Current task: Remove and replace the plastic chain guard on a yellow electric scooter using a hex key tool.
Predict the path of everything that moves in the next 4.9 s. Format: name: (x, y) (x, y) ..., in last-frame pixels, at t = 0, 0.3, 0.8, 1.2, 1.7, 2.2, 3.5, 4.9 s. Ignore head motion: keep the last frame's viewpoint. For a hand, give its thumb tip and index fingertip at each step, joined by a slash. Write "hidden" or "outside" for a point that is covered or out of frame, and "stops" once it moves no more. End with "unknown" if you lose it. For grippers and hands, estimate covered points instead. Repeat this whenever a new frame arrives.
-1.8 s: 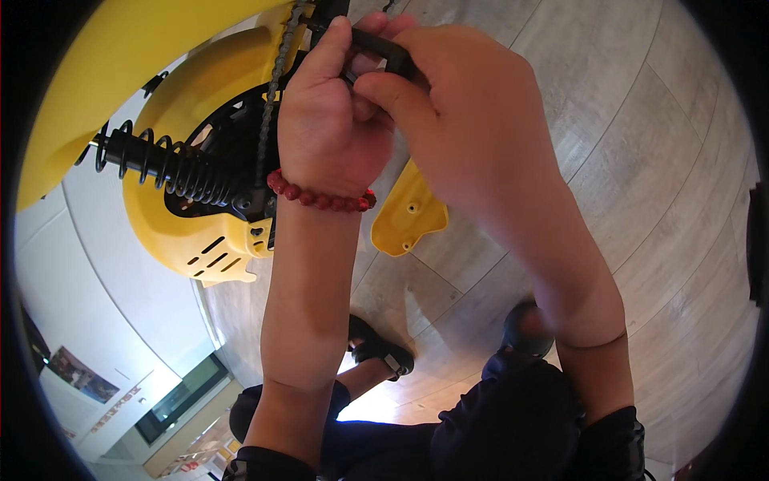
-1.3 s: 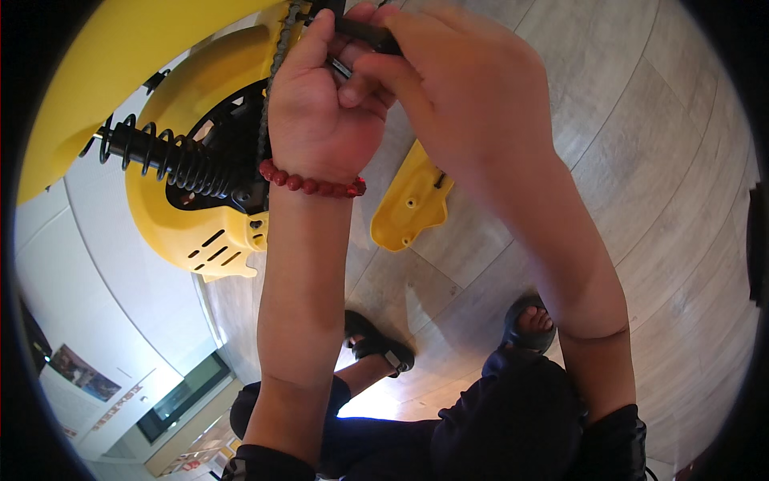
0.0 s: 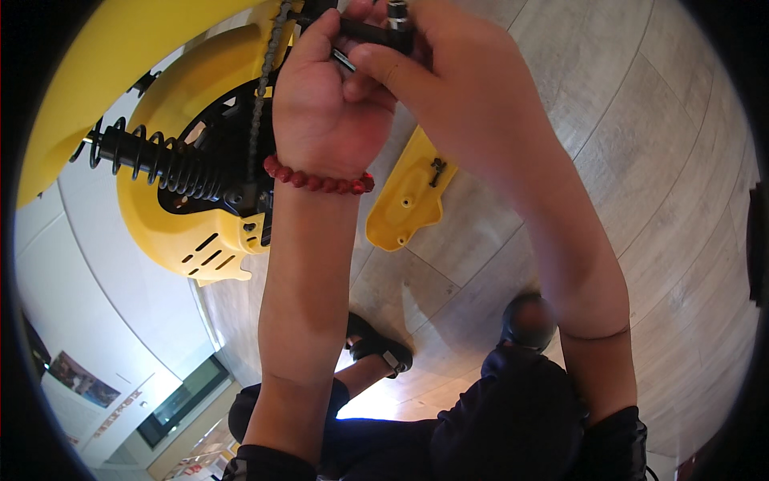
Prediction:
black L-shaped socket wrench: (377, 32) (355, 28) (379, 34) (358, 17) (335, 26) (364, 31) hidden (370, 39)
metal screwdriver bit: (342, 59) (341, 62) (346, 66) (342, 57) (328, 60) (343, 60) (320, 56) (343, 60)
left hand: (330, 15)/(365, 15) (327, 9)/(369, 8) (332, 16)/(372, 30) (330, 4)/(365, 24) (311, 8)/(335, 23) (323, 12)/(362, 12) (315, 2)/(352, 3) (339, 23)/(381, 44)
right hand: (385, 40)/(403, 34) (385, 54)/(391, 45) outside/(393, 29) outside/(425, 27) (374, 57)/(395, 43) (393, 32)/(417, 110) (324, 10)/(345, 20) (387, 12)/(377, 77)

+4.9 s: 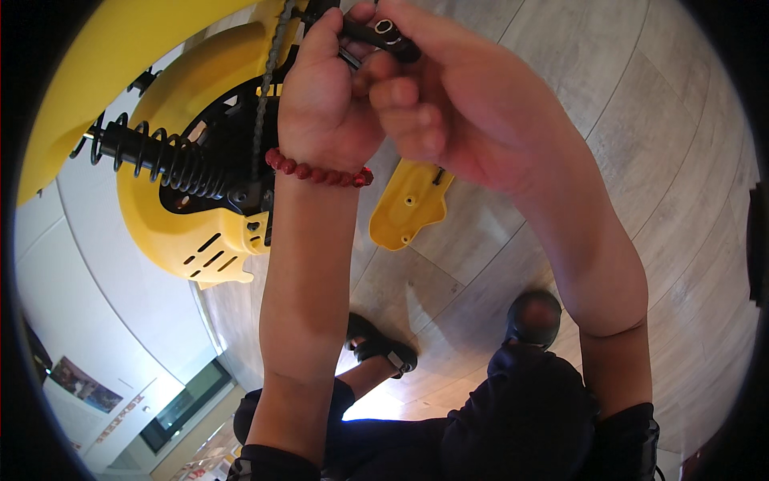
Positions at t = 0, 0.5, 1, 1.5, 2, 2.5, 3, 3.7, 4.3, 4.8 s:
black L-shaped socket wrench: (377, 36) (363, 19) (378, 14) (365, 25) (363, 24) (380, 32) (357, 12) (387, 27) (385, 31) (365, 49)
left hand: (345, 22)/(388, 42) (329, 3)/outside (331, 5)/(376, 1) (322, 12)/(357, 9) (328, 15)/(364, 14) (348, 9)/(389, 15) (320, 3)/outside (333, 14)/(367, 11) (333, 18)/(377, 10) (326, 21)/(368, 16)
right hand: (396, 10)/(387, 73) (375, 37)/(412, 42) (404, 0)/(405, 41) (381, 59)/(430, 54) (418, 55)/(427, 53) (398, 5)/(421, 68) (386, 37)/(401, 18) (376, 29)/(416, 46) (380, 88)/(419, 105) (391, 52)/(432, 92)

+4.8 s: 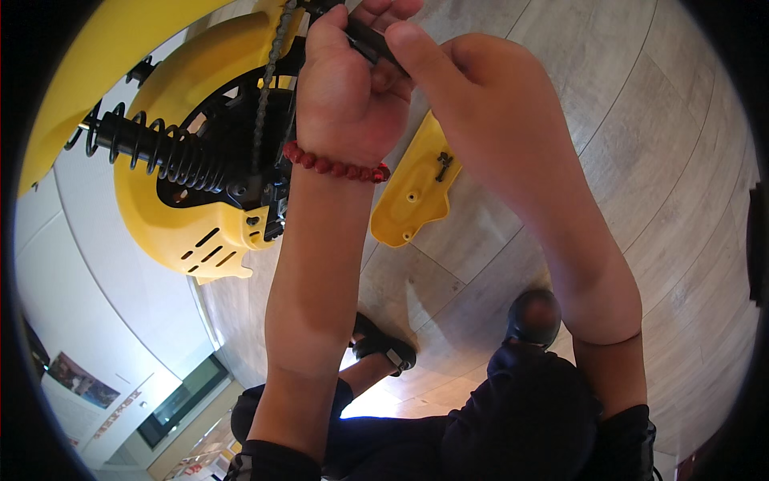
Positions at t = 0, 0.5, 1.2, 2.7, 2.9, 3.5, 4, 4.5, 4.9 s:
black L-shaped socket wrench: (373, 42) (369, 48) (393, 25) (376, 25) (385, 47) (400, 55) (397, 56) (364, 70) (346, 85)
slim metal screwdriver bit: hidden hidden hidden hidden hidden hidden (326, 18) (304, 15) (298, 21)
left hand: (332, 12)/(375, 9) (325, 8)/(368, 12) outside/(404, 23) outside/(382, 8) outside/(374, 7) (354, 3)/(399, 11) (355, 31)/(384, 31) (328, 45)/(357, 33) (319, 58)/(346, 45)
right hand: (402, 45)/(441, 87) (371, 58)/(416, 75) outside/(424, 42) (405, 91)/(416, 78) (370, 69)/(401, 56) (415, 70)/(420, 26) outside outside/(325, 17) (309, 3)/(309, 9)

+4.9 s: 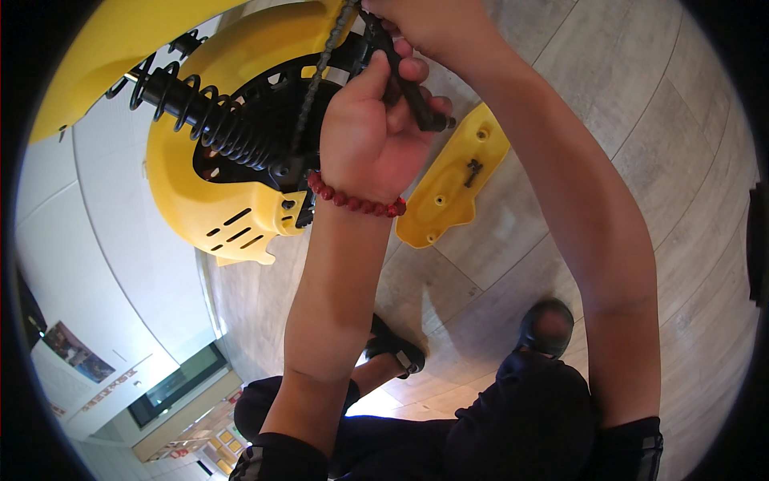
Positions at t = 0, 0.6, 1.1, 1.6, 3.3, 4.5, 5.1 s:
black L-shaped socket wrench: (402, 82) (389, 141) (411, 189) (452, 242) (429, 218) (361, 242) (362, 239)
slim metal screwdriver bit: (364, 16) (356, 59) (397, 106) (456, 182) (370, 182) (308, 207) (309, 201)
small black screw: hidden hidden (510, 51) hidden (566, 89) stops
left hand: (379, 53)/(407, 45) (361, 114)/(394, 109) (394, 163)/(423, 165) (446, 225)/(464, 233) (377, 221)/(393, 203) (318, 217)/(336, 213) (319, 213)/(338, 209)
right hand: (373, 0)/(370, 7) (370, 0)/outside (510, 61)/(518, 61) (573, 92)/(577, 85) (441, 242)/(440, 244) (372, 264)/(385, 270) (372, 260)/(386, 270)

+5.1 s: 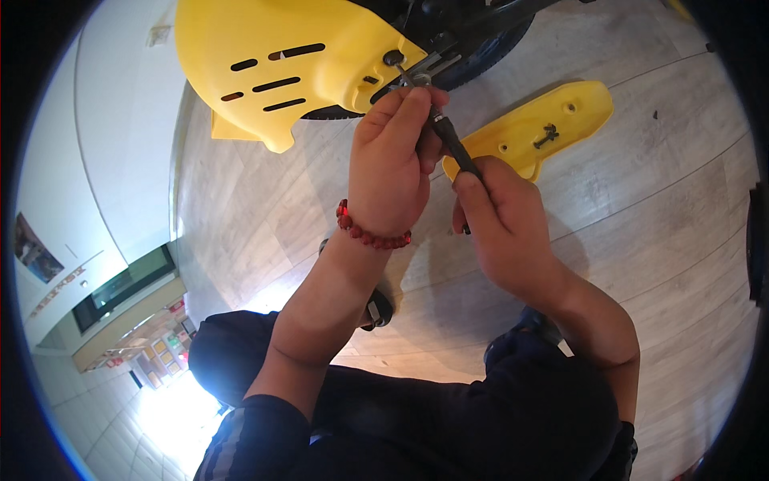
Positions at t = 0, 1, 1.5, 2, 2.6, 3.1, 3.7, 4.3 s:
black L-shaped socket wrench: (457, 149) (459, 139) (468, 169) (470, 165) (461, 177) (474, 174) (554, 199) (624, 216)
slim metal screwdriver bit: (405, 76) (410, 71) (416, 71) (411, 68) (419, 75) (434, 88) (528, 166) (586, 178)
left hand: (411, 96)/(438, 101) (413, 85)/(449, 88) (412, 81)/(443, 79) (408, 80)/(438, 83) (406, 84)/(434, 83) (425, 103)/(459, 99) (537, 150)/(543, 159) (588, 154)/(602, 175)
right hand: (461, 180)/(467, 199) (468, 183)/(481, 175) (450, 212)/(467, 159) (486, 224)/(491, 178) (489, 224)/(483, 187) (483, 225)/(494, 223) (560, 204)/(545, 236) (604, 207)/(603, 194)

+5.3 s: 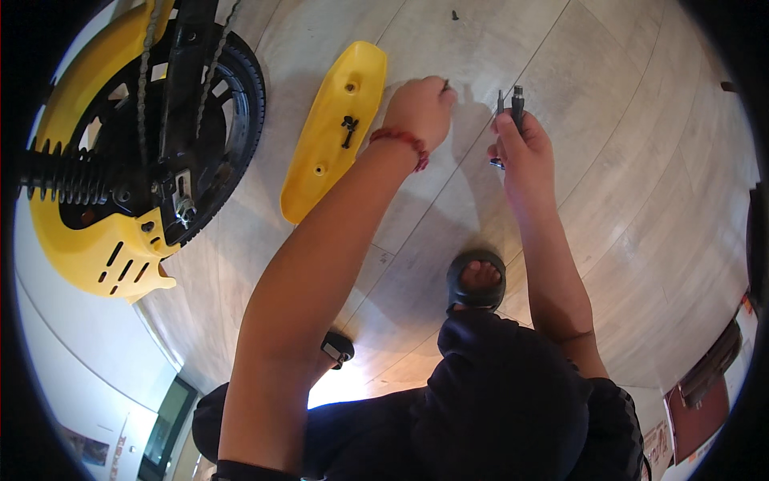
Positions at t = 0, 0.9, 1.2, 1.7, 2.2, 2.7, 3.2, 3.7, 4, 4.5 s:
black L-shaped socket wrench: (517, 118) (477, 119) (430, 142) (417, 153) (396, 153) (375, 174) (357, 187) (276, 241) (231, 248) (223, 248)
metal screwdriver bit: (500, 102) (457, 93) (380, 99) (377, 112) (361, 114) (339, 141) (327, 160) (193, 208) (164, 229) (162, 223)
left hand: (450, 94)/(441, 95) (441, 103)/(451, 103) (351, 83)/(366, 71) (363, 95)/(370, 89) (332, 92)/(366, 100) (313, 122)/(346, 134) (300, 137)/(331, 151) (202, 223)/(220, 207) (172, 233)/(182, 215) (169, 230)/(183, 210)
right hand: (501, 116)/(494, 122) (454, 124)/(452, 122) (434, 144)/(415, 150) (421, 158)/(397, 167) (405, 156)/(378, 171) (380, 183)/(383, 205) (365, 191)/(366, 218) (285, 257)/(300, 257) (238, 264)/(261, 264) (233, 268)/(253, 267)

